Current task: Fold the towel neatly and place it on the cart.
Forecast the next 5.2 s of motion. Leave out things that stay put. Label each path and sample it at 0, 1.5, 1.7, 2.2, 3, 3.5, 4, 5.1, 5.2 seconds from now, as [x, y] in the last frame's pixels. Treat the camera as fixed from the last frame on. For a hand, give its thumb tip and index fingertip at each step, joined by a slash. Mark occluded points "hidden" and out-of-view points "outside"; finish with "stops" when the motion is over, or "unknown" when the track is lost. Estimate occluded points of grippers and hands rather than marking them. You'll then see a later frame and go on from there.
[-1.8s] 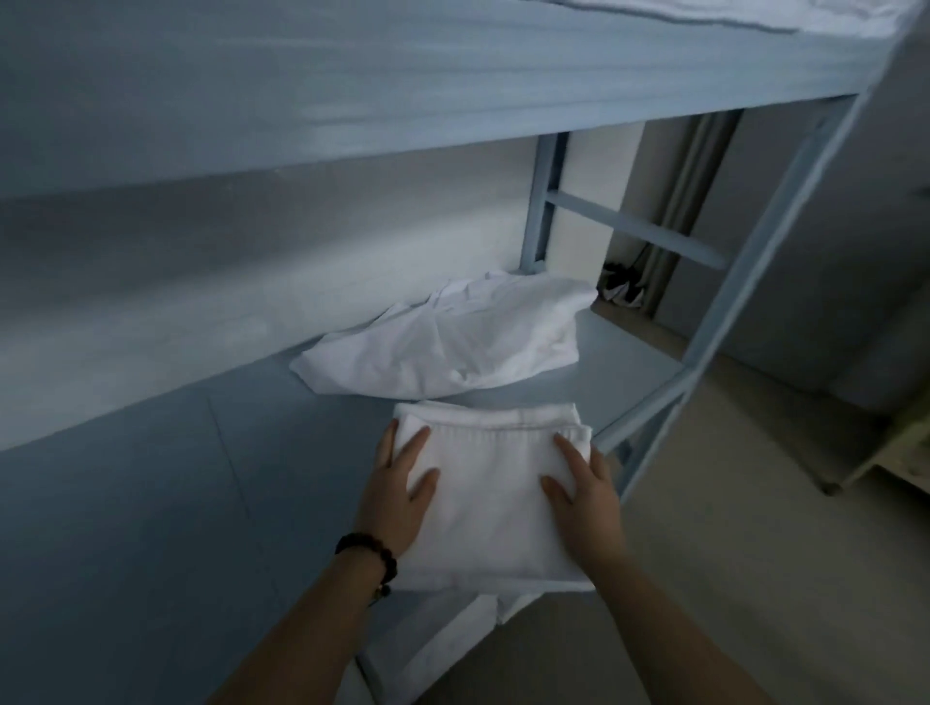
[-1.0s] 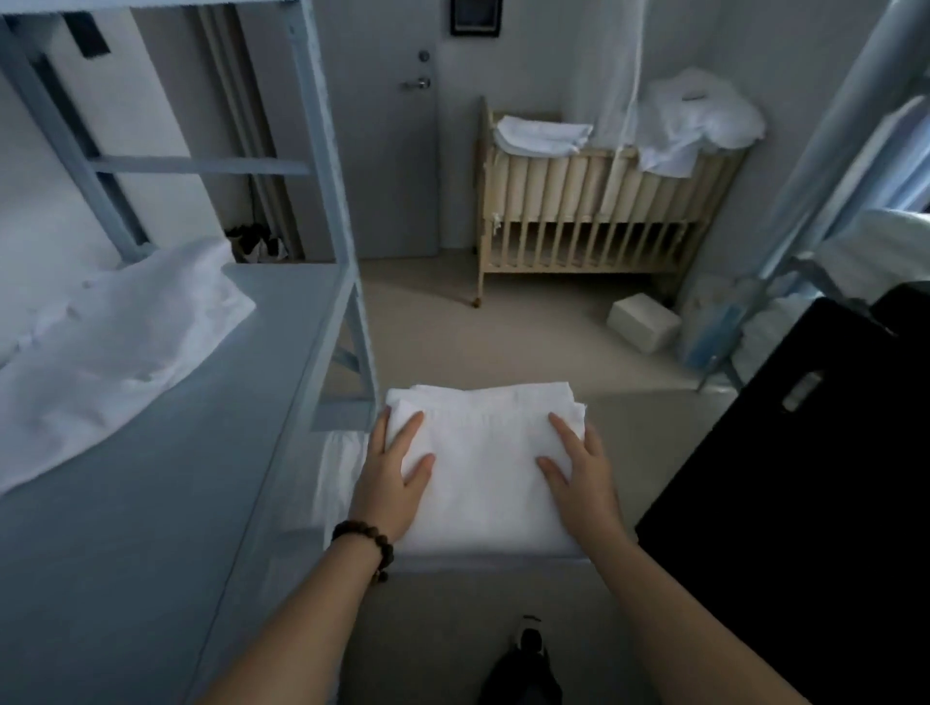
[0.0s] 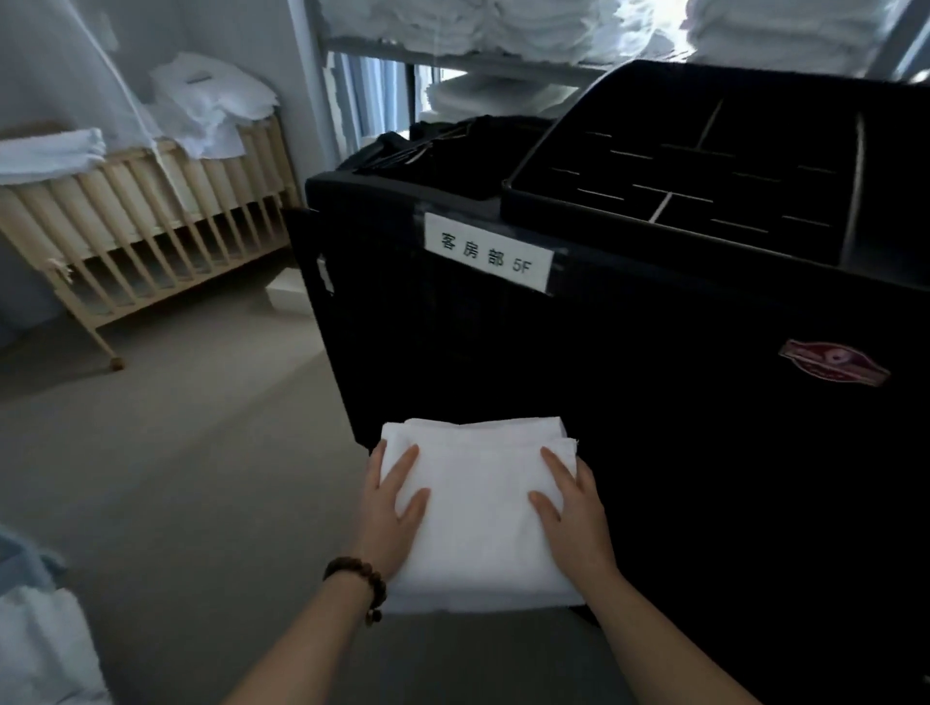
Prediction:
folded white towel: [477, 513] [655, 462] [649, 467] [644, 472] [652, 462] [663, 432] [664, 426] [665, 415] [664, 414]
left hand: [424, 487]/[417, 448] [637, 412]/[637, 383] [633, 418]/[629, 392] [654, 438]/[653, 407] [597, 510]/[635, 460] [627, 454]/[648, 420] [645, 460]/[651, 419] [633, 430]/[621, 389] [632, 432]/[614, 391]
right hand: [534, 485]/[545, 446] [719, 453]/[745, 432] [705, 453]/[729, 433] [657, 443]/[673, 419] [651, 538]/[668, 472] [670, 484]/[681, 432] [654, 470]/[684, 432] [698, 454]/[729, 430] [702, 458]/[731, 434]

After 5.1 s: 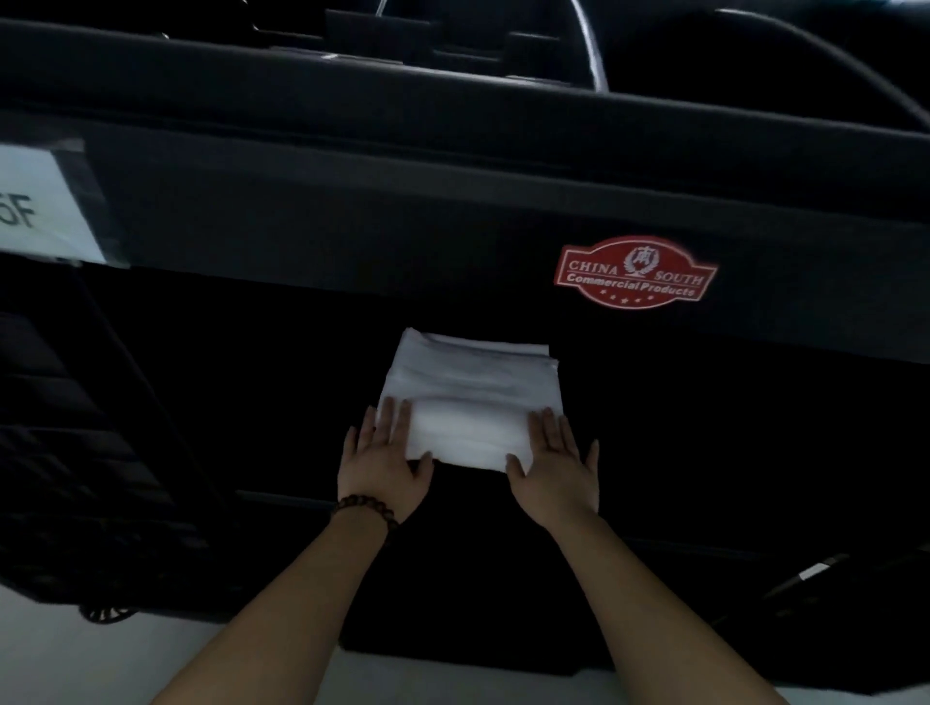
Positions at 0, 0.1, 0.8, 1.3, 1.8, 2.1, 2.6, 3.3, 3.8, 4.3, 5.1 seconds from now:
left hand: [429, 446]/[400, 394] [426, 451]/[391, 400] [336, 542]/[293, 484] outside outside unknown
right hand: [512, 449]/[537, 405] [516, 454]/[539, 410] [440, 522]/[459, 456] [85, 698]/[127, 586] outside unknown

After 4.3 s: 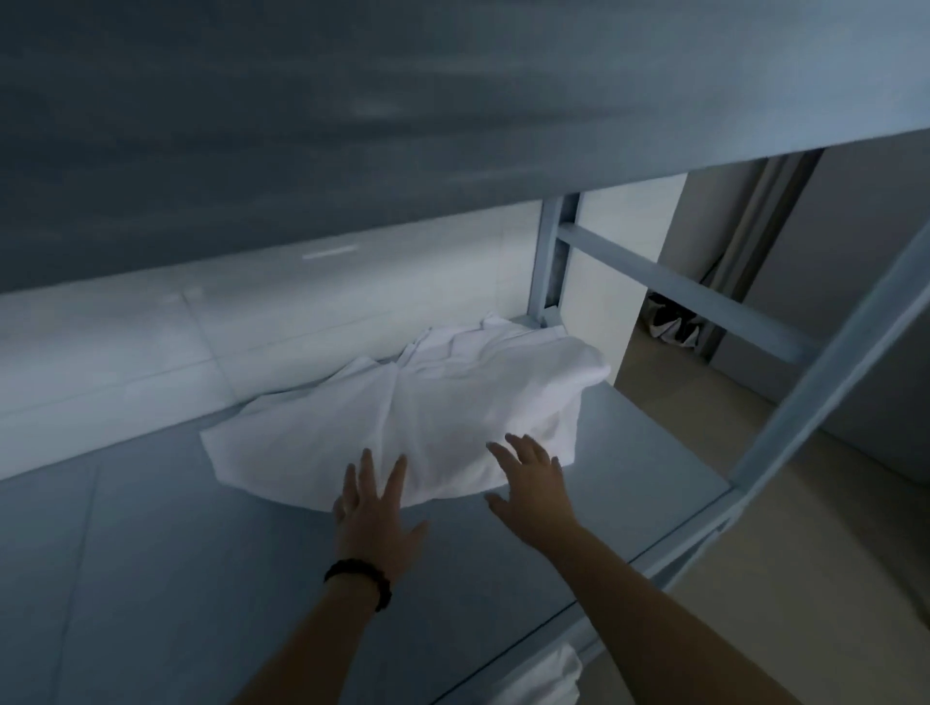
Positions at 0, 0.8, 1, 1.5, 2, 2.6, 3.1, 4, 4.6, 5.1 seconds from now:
loose white towel: [414, 414] [426, 406] [419, 389] [331, 447] [102, 590] outside outside [134, 650] [173, 646] [166, 671]
left hand: [424, 516]/[399, 451] [368, 454]/[373, 428] [347, 410]/[354, 378] [154, 486]/[166, 435] outside outside outside outside outside outside
right hand: [486, 486]/[490, 434] [504, 411]/[486, 393] [502, 366]/[485, 345] [406, 376]/[373, 355] [161, 544]/[125, 507] outside outside outside/[149, 619] outside outside/[303, 592]

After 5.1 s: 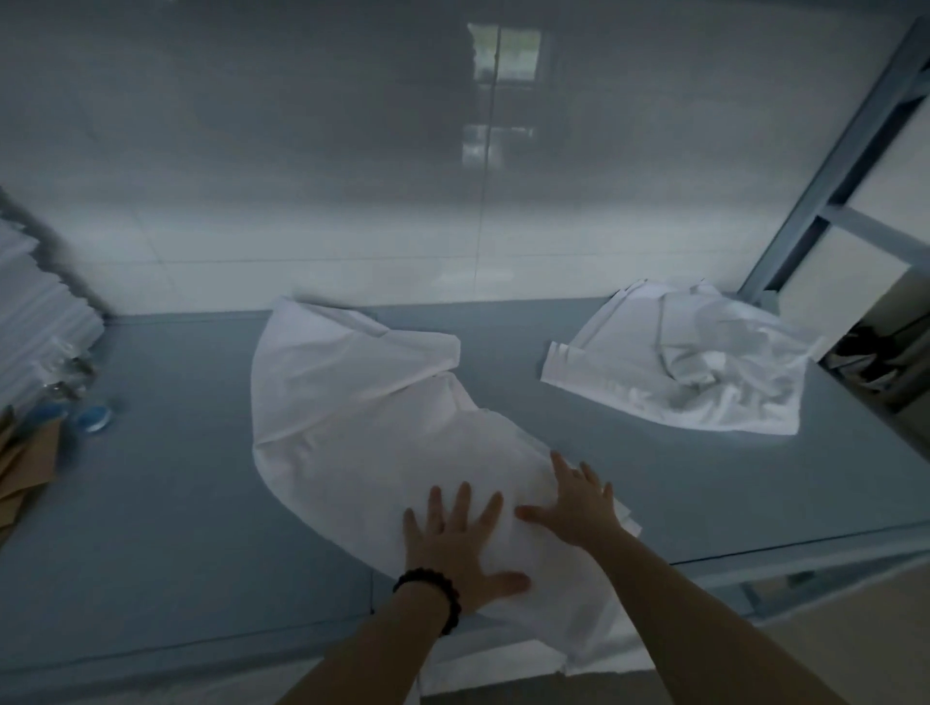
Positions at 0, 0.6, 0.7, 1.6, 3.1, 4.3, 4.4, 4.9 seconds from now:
loose white towel: [429, 472] [423, 453] [418, 449] [330, 534] [420, 535] [380, 547] [375, 544] [362, 566]
left hand: [529, 578]/[497, 489] [495, 495]/[507, 425] [494, 476]/[512, 411] [218, 553]/[224, 557] outside/[472, 648] [313, 506]/[310, 466] [275, 535]/[289, 471] [225, 528]/[197, 523]
right hand: [513, 503]/[555, 447] [529, 472]/[526, 463] [511, 478]/[510, 469] [438, 557]/[415, 498] [500, 504]/[507, 475] [363, 421]/[369, 414] [345, 416]/[355, 413] [285, 399]/[293, 392]

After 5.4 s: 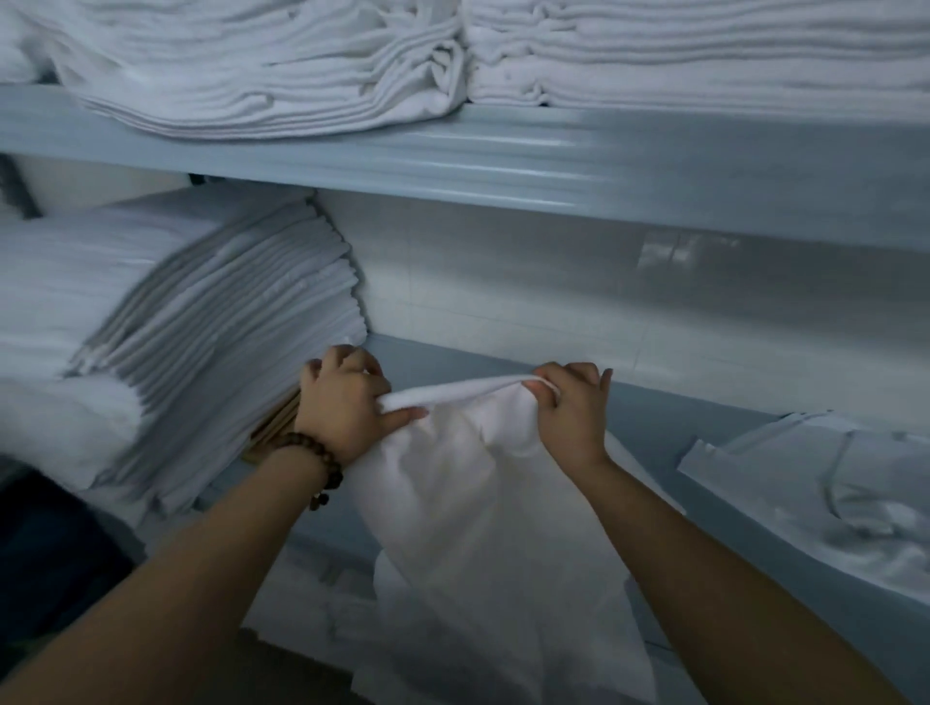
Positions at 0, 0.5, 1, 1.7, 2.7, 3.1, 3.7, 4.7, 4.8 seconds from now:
loose white towel: [501, 531] [493, 579] [484, 593] [456, 653] [513, 488] [513, 509] [512, 544] [472, 528] [472, 528]
left hand: [425, 414]/[386, 405] [367, 457]/[355, 451] [327, 325]/[298, 354] [331, 415]/[340, 422] [471, 343]/[457, 351] [472, 384]/[473, 371] [533, 473]/[519, 438] [463, 515]/[458, 479] [457, 502]/[452, 468]
right hand: [537, 378]/[531, 379] [593, 406]/[584, 413] [660, 400]/[650, 408] [663, 545]/[653, 540] [585, 376]/[585, 371] [565, 421]/[565, 421] [536, 457]/[553, 426] [510, 527]/[531, 499] [502, 513]/[522, 487]

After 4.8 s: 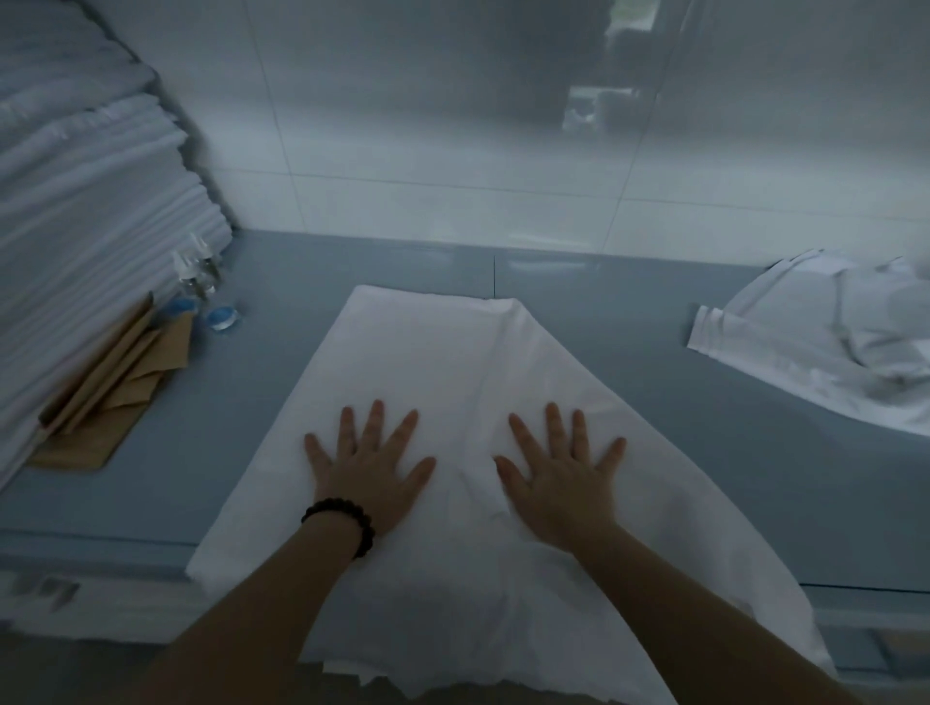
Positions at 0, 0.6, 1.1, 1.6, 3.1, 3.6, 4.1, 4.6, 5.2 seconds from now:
loose white towel: [468, 494] [468, 494] [468, 494] [468, 494] [545, 400] [543, 423] [512, 434] stops
left hand: [429, 454]/[410, 405] [410, 379]/[392, 344] [463, 392]/[468, 395] [469, 384]/[499, 365] [635, 331]/[612, 280] [598, 384]/[564, 342] [570, 390]/[539, 349] [514, 436]/[476, 383] [461, 474]/[438, 430]
right hand: [500, 457]/[515, 411] [471, 376]/[483, 342] [473, 452]/[498, 382] [498, 455]/[535, 407] [717, 328]/[715, 335] [660, 399]/[650, 374] [650, 381]/[659, 353] [575, 405]/[568, 369] [483, 441]/[490, 400]

